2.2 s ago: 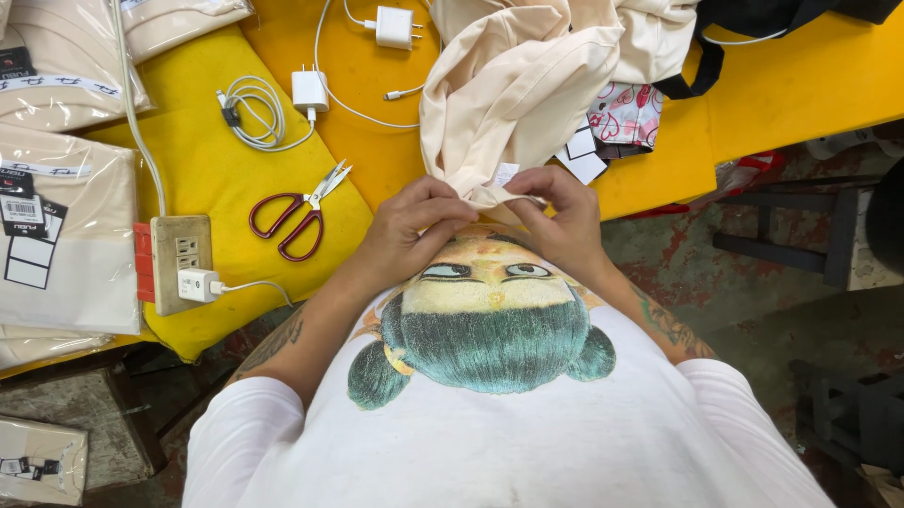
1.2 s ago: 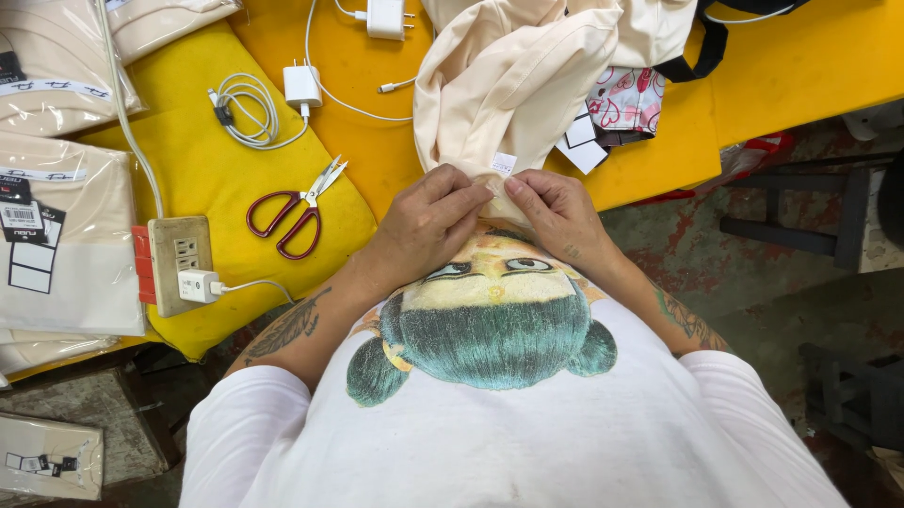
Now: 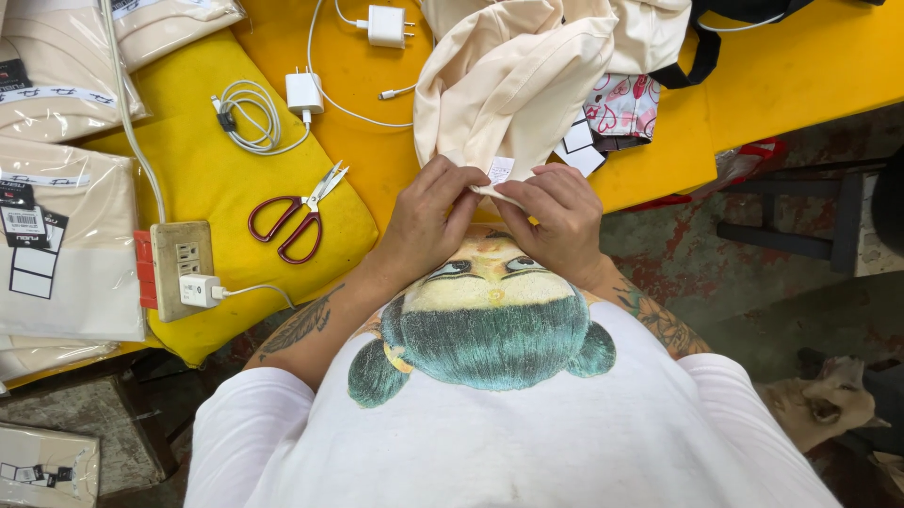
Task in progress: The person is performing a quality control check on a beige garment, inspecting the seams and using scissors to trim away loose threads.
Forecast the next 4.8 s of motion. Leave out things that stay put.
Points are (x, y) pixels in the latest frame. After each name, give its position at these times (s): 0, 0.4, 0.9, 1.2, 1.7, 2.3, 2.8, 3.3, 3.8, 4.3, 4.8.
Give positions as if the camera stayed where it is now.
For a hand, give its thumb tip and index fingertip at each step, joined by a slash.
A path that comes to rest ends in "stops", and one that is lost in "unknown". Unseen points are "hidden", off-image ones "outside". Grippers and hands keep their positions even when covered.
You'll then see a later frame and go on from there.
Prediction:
left hand: (479, 190)/(489, 181) (478, 198)/(479, 160) (491, 184)/(502, 180) (490, 198)/(490, 184) (478, 206)/(484, 205) (491, 191)/(488, 174) (503, 190)/(508, 181) (482, 175)/(487, 171) stops
right hand: (496, 190)/(499, 187) (504, 190)/(508, 201) (507, 198)/(512, 211) (514, 197)/(518, 212) (518, 194)/(521, 207) (503, 174)/(496, 179) (503, 171)/(496, 176) (491, 174)/(490, 174) (495, 172)/(492, 169) (493, 177)/(493, 172) (501, 172)/(500, 173)

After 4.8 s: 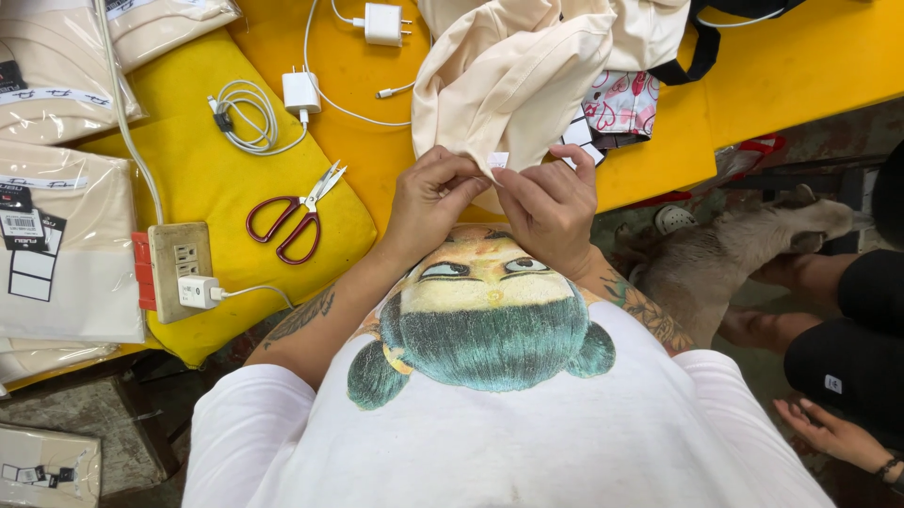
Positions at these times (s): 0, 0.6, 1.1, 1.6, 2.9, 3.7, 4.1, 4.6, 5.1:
beige garment with white label: (504, 93) (499, 89) (501, 89) (501, 89) (490, 89) (496, 96) (503, 90) (453, 119) (492, 109)
left hand: (484, 178)/(485, 175) (481, 179)/(486, 172) (480, 177)/(487, 170) (481, 177)/(484, 170) (343, 158)/(339, 147) (326, 160)/(322, 135) (470, 182)/(474, 170) (244, 153)/(245, 146) (386, 144)/(396, 147)
right hand: (499, 174)/(498, 174) (493, 184)/(491, 188) (502, 175)/(501, 176) (501, 180)/(499, 184) (540, 109)/(536, 110) (507, 145)/(499, 147) (494, 175)/(486, 174) (533, 167)/(539, 135) (587, 152)/(596, 121)

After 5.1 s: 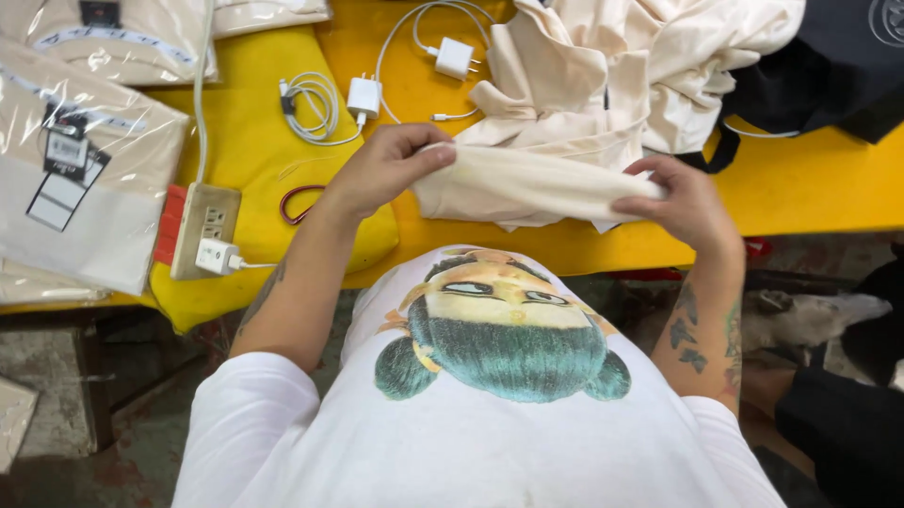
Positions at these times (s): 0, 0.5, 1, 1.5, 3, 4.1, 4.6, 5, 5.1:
beige garment with white label: (544, 148) (600, 136) (485, 63) (636, 86) (617, 119) (591, 64) (606, 136) (626, 235) (633, 271)
left hand: (449, 154)/(454, 160) (577, 122)/(575, 117) outside outside (640, 111)/(667, 112) unknown
right hand: (616, 207)/(628, 182) (657, 65)/(678, 48) (611, 95)/(598, 97) unknown

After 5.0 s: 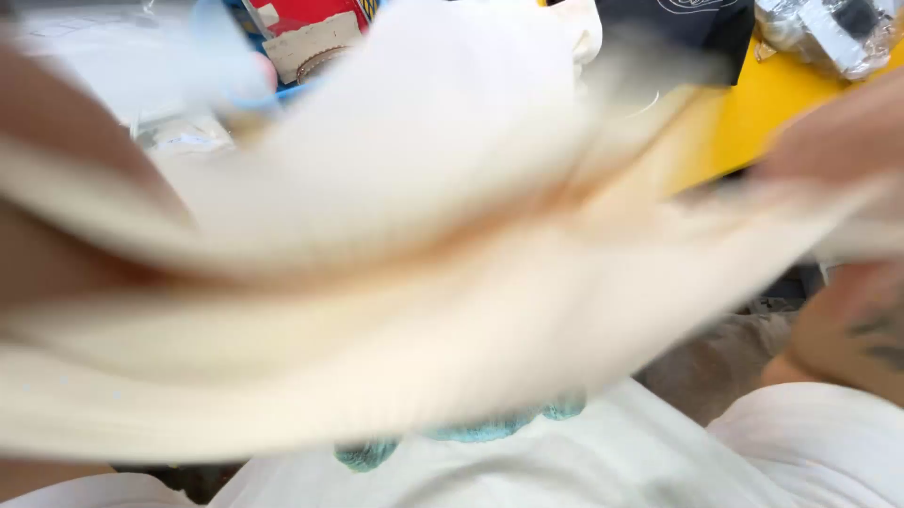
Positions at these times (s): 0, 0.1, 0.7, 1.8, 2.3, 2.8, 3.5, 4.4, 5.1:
beige garment with white label: (453, 226) (455, 250) (451, 192) (412, 193) stops
beige garment with black tag: (542, 67) (542, 67) (542, 67) (542, 67) (542, 67) (462, 103) (407, 174) (508, 53) (526, 86)

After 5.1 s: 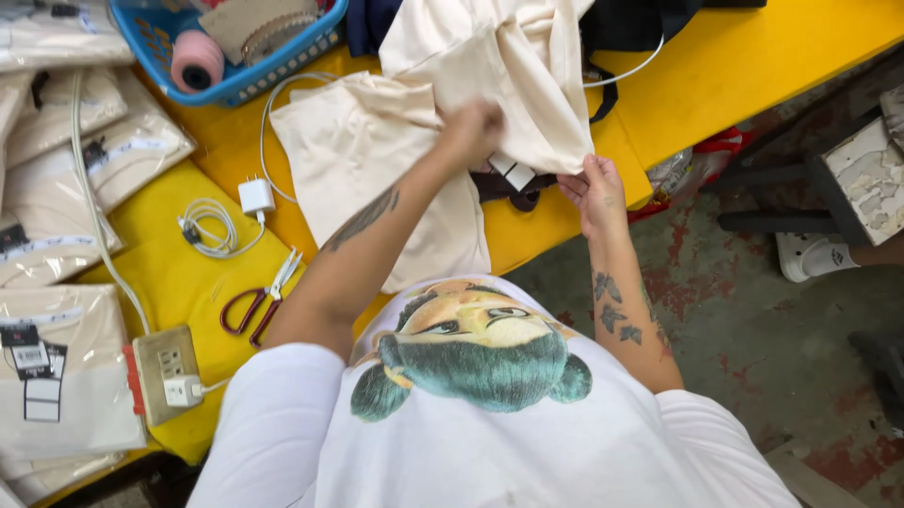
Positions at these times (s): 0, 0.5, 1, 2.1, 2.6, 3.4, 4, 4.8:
beige garment with black tag: (501, 71) (497, 54) (476, 5) (416, 131) (394, 134) (382, 125) (376, 119) (414, 127)
left hand: (493, 140)/(497, 143) (495, 82)/(512, 63) outside (287, 260)/(274, 248) (414, 194)/(412, 193) (293, 211)/(292, 208) (302, 210)/(300, 206) (272, 198)/(282, 184)
right hand: (589, 152)/(588, 156) outside outside (467, 217)/(483, 216) (449, 194)/(446, 181) (478, 118)/(454, 102) (453, 144)/(449, 118) (603, 100)/(613, 97)

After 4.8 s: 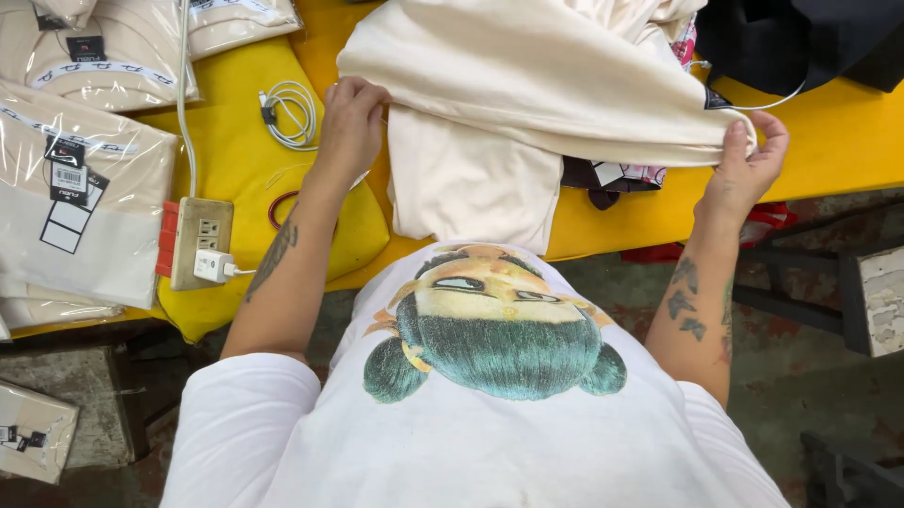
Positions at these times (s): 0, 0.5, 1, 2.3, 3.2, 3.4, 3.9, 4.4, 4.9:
beige garment with black tag: (537, 85) (580, 79) (574, 96) (580, 92) (569, 107) (552, 104) (562, 99) stops
red-handled scissors: (307, 209) (307, 209) (307, 209) (307, 209) (307, 209) (320, 206) (423, 185) (433, 187) (433, 187)
left hand: (373, 106)/(389, 95) (346, 61)/(349, 51) (371, 88)/(390, 76) (369, 45)/(377, 32) (314, 160)/(305, 155) (315, 228)/(301, 208) (411, 213)/(410, 173) (421, 217)/(418, 177) (421, 218)/(419, 178)
right hand: (745, 118)/(753, 119) (835, 136)/(832, 130) (732, 131)/(744, 113) (787, 118)/(769, 120) (472, 102)/(473, 87) (475, 101)/(478, 111) (484, 137)/(475, 127) (483, 142)/(480, 117) (488, 144)/(487, 117)

